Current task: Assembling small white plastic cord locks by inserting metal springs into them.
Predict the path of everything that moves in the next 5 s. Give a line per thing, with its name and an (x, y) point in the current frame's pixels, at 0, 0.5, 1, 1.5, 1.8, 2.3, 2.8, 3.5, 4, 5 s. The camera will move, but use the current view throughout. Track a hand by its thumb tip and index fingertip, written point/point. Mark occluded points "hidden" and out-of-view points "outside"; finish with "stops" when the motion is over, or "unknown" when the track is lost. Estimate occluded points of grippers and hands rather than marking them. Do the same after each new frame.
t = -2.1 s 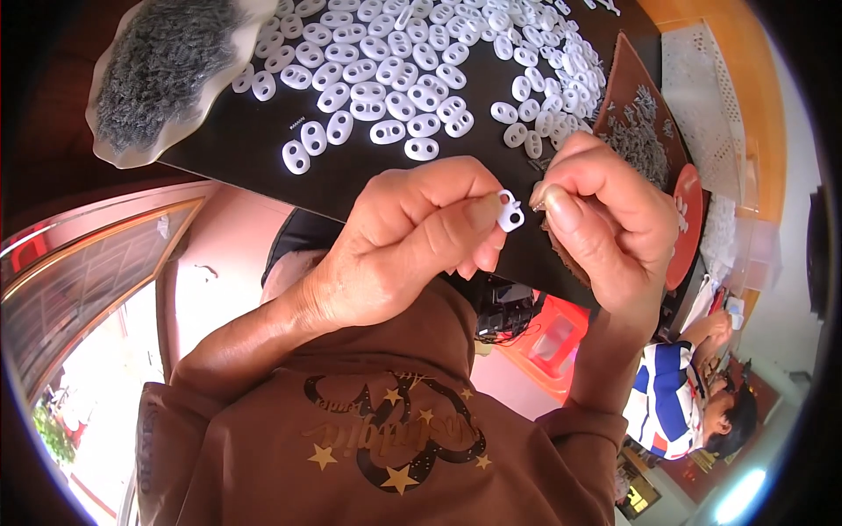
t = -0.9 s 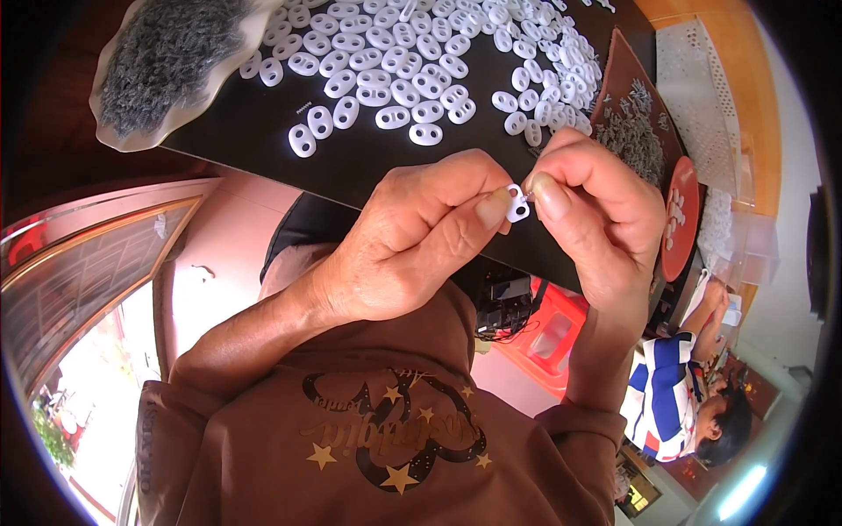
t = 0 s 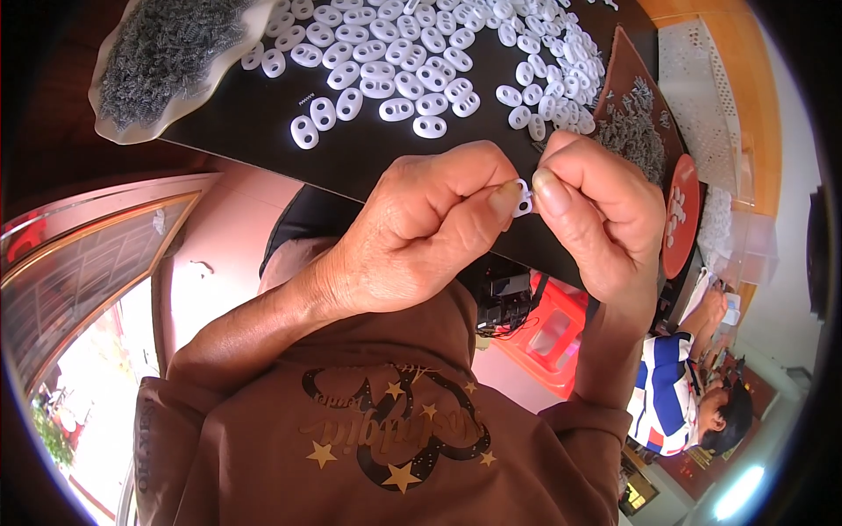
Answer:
small metal spring: hidden hidden (534, 194) (529, 194) (526, 194) (521, 193) (532, 192) (539, 197) (534, 189) (527, 178)
white oval cord lock shell: hidden hidden hidden hidden hidden hidden hidden (501, 55) (500, 68) (553, 141)
left hand: (508, 197)/(504, 216) (504, 194)/(499, 217) (505, 192)/(501, 215) (503, 194)/(496, 215) (502, 189)/(497, 212) (500, 196)/(491, 222) (500, 194)/(490, 220) (503, 204)/(501, 219) (499, 194)/(500, 215) (490, 190)/(498, 205)
right hand: (535, 179)/(548, 198) (528, 181)/(543, 200) (535, 187)/(547, 200) (526, 175)/(535, 176) (515, 179)/(532, 181) (526, 180)/(532, 187) (545, 76)/(548, 73) (510, 61)/(509, 44) (510, 68)/(525, 59) (558, 121)/(556, 146)

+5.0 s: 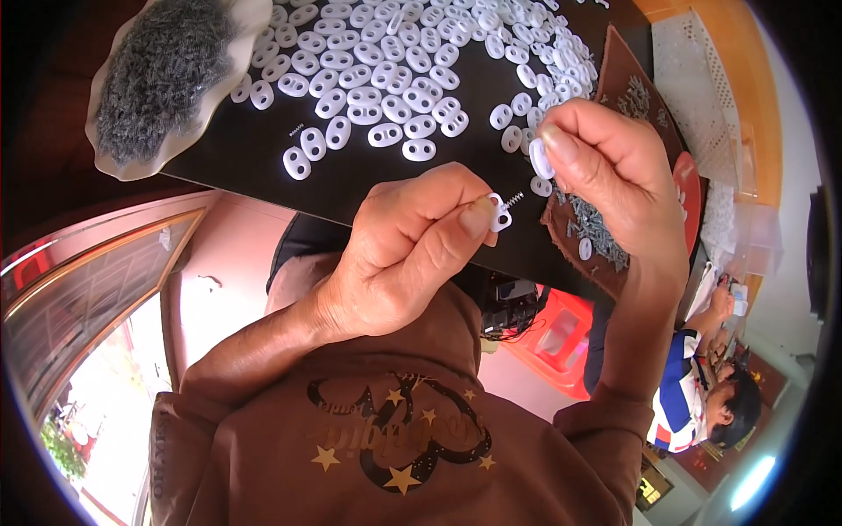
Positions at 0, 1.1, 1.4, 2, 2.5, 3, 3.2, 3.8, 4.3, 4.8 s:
white cord lock inner plunger: (499, 213) (480, 189) (486, 203) (496, 222) (502, 216) (504, 207) (503, 202) stops
small metal spring: (514, 200) (496, 173) (502, 189) (513, 212) hidden hidden hidden hidden hidden hidden
white oval cord lock shell: (541, 159) (518, 181) (512, 186) (532, 204) (517, 206) (521, 196) (519, 190) (513, 188) (504, 189) (514, 192)
left hand: (476, 215)/(488, 226) (449, 187)/(473, 200) (458, 191)/(476, 223) (475, 221)/(486, 236) (482, 214)/(485, 236) (489, 208)/(493, 227) (489, 201)/(493, 218) (489, 201)/(491, 221) (478, 203)/(493, 213) (480, 183)/(484, 230)
right hand: (545, 138)/(544, 163) (485, 201)/(487, 182) (514, 170)/(523, 188) (534, 178)/(542, 207) (518, 182)/(530, 207) (519, 168)/(530, 198) (521, 163)/(525, 189) (509, 163)/(520, 189) (502, 175)/(516, 184) (480, 223)/(503, 157)

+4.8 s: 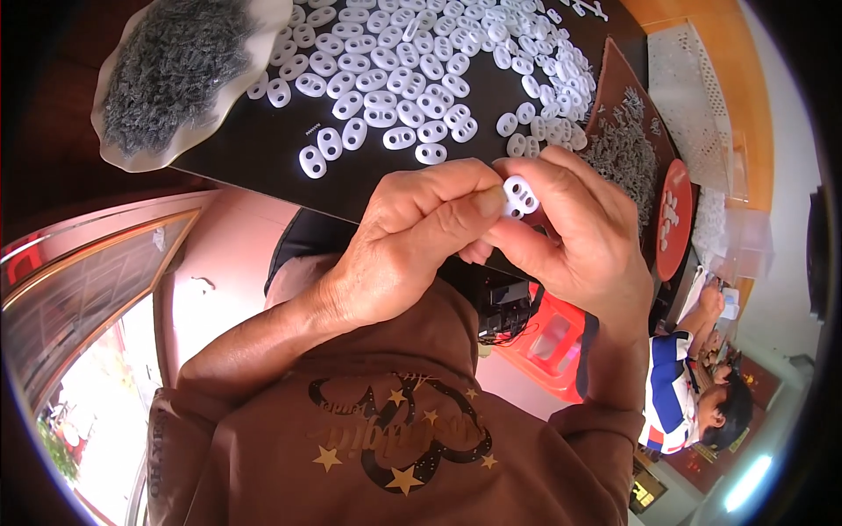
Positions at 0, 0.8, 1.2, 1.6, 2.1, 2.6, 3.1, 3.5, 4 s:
white cord lock inner plunger: (509, 204) (511, 228) hidden hidden hidden hidden hidden hidden hidden
white oval cord lock shell: (521, 196) (515, 223) (501, 238) (500, 237) (499, 236) (497, 235) (506, 197) (651, 209) hidden
left hand: (492, 187)/(493, 231) (492, 205)/(483, 225) (481, 218)/(458, 233) (483, 219)/(458, 230) (464, 227)/(494, 214) (484, 216)/(466, 237) (485, 200)/(483, 220) (471, 217)/(459, 239) (494, 236)/(470, 246)
right hand: (487, 225)/(512, 163) (466, 243)/(521, 219) (468, 244)/(505, 222) (476, 236)/(510, 241) (485, 233)/(503, 216) (505, 215)/(513, 225) (518, 200)/(525, 217) (660, 210)/(653, 226) (672, 194)/(669, 202)

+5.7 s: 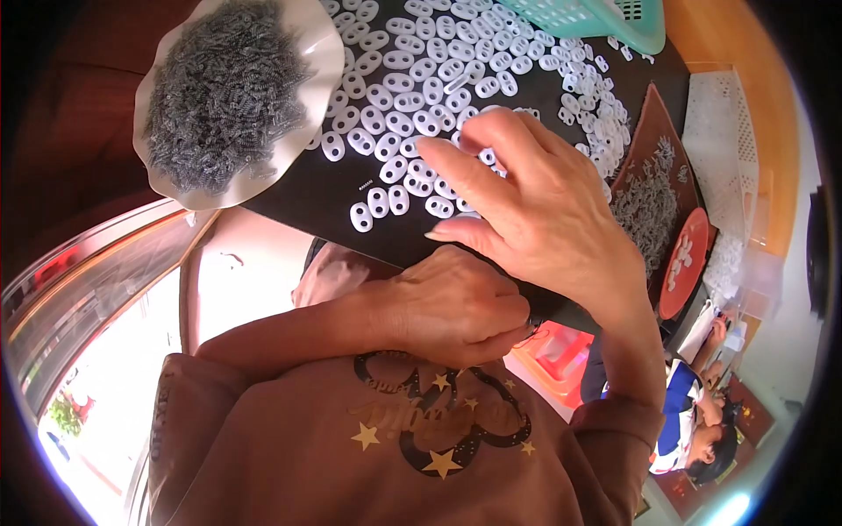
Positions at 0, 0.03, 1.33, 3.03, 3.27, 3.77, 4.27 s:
small metal spring: (366, 184) (366, 184) (366, 184) hidden (356, 150) hidden hidden
right hand: (459, 219)/(425, 157) (457, 221)/(421, 163) (582, 137)/(582, 123) (374, 163)/(385, 154) (378, 157)/(391, 147) (378, 154)/(390, 145) (585, 220)/(592, 218)

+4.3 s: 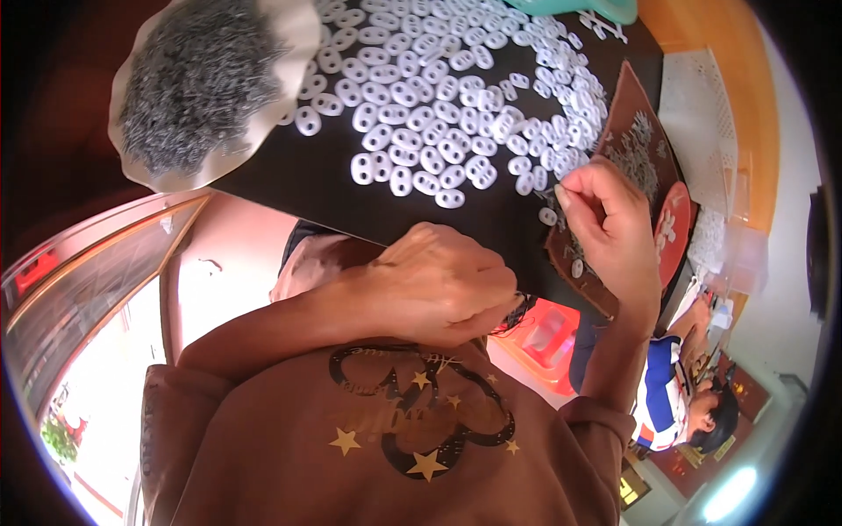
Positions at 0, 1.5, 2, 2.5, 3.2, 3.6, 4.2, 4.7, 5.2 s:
white cord lock inner plunger: hidden (528, 126) (525, 124) (540, 219) hidden hidden (519, 252) stops
left hand: (503, 299)/(475, 299) (506, 283)/(477, 291) (508, 283)/(481, 289) (531, 219)/(518, 226) (521, 197)/(507, 222) (518, 234)/(512, 246) (508, 249)/(502, 264) stops
right hand: (569, 191)/(577, 188) (534, 131)/(541, 121) (538, 131)/(547, 124) (537, 235)/(547, 229) (526, 225)/(533, 207) (522, 224)/(540, 216) (580, 195)/(582, 187) (575, 180)/(575, 174) (577, 195)/(577, 195)

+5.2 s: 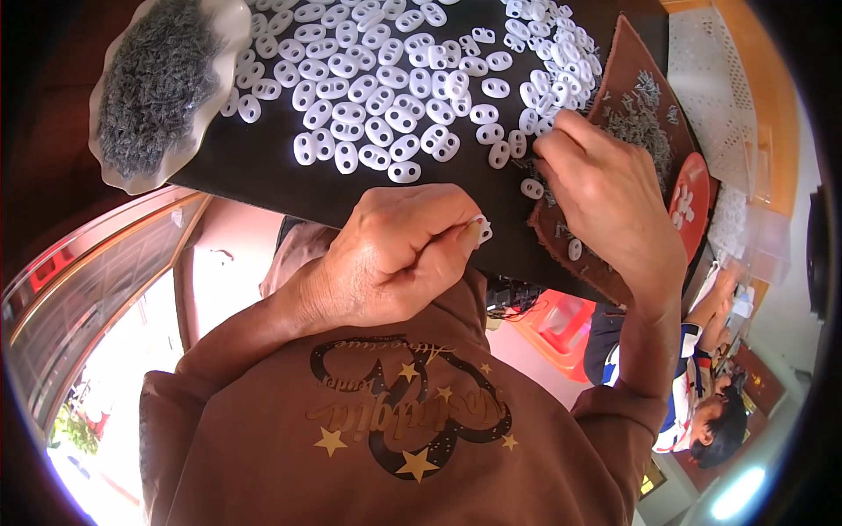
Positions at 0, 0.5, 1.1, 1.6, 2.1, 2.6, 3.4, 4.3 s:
white cord lock inner plunger: (483, 229) (482, 228) (473, 204) (460, 185) (475, 207) (475, 216) (471, 216) (469, 222)
small metal spring: hidden hidden (520, 168) (506, 182) (488, 200) (488, 211) (482, 209) hidden
left hand: (466, 227)/(463, 238) (468, 224)/(462, 237) (462, 204)/(489, 205) (436, 176)/(467, 197) (455, 212)/(464, 228) (465, 225)/(468, 237) (460, 227)/(465, 236) (457, 223)/(456, 234)
right hand: (565, 164)/(565, 163) (559, 160)/(559, 156) (544, 184)/(556, 179) (504, 197)/(489, 177) (506, 191)/(512, 191) (496, 201)/(512, 205) (487, 198)/(504, 198) (479, 207)/(491, 211)

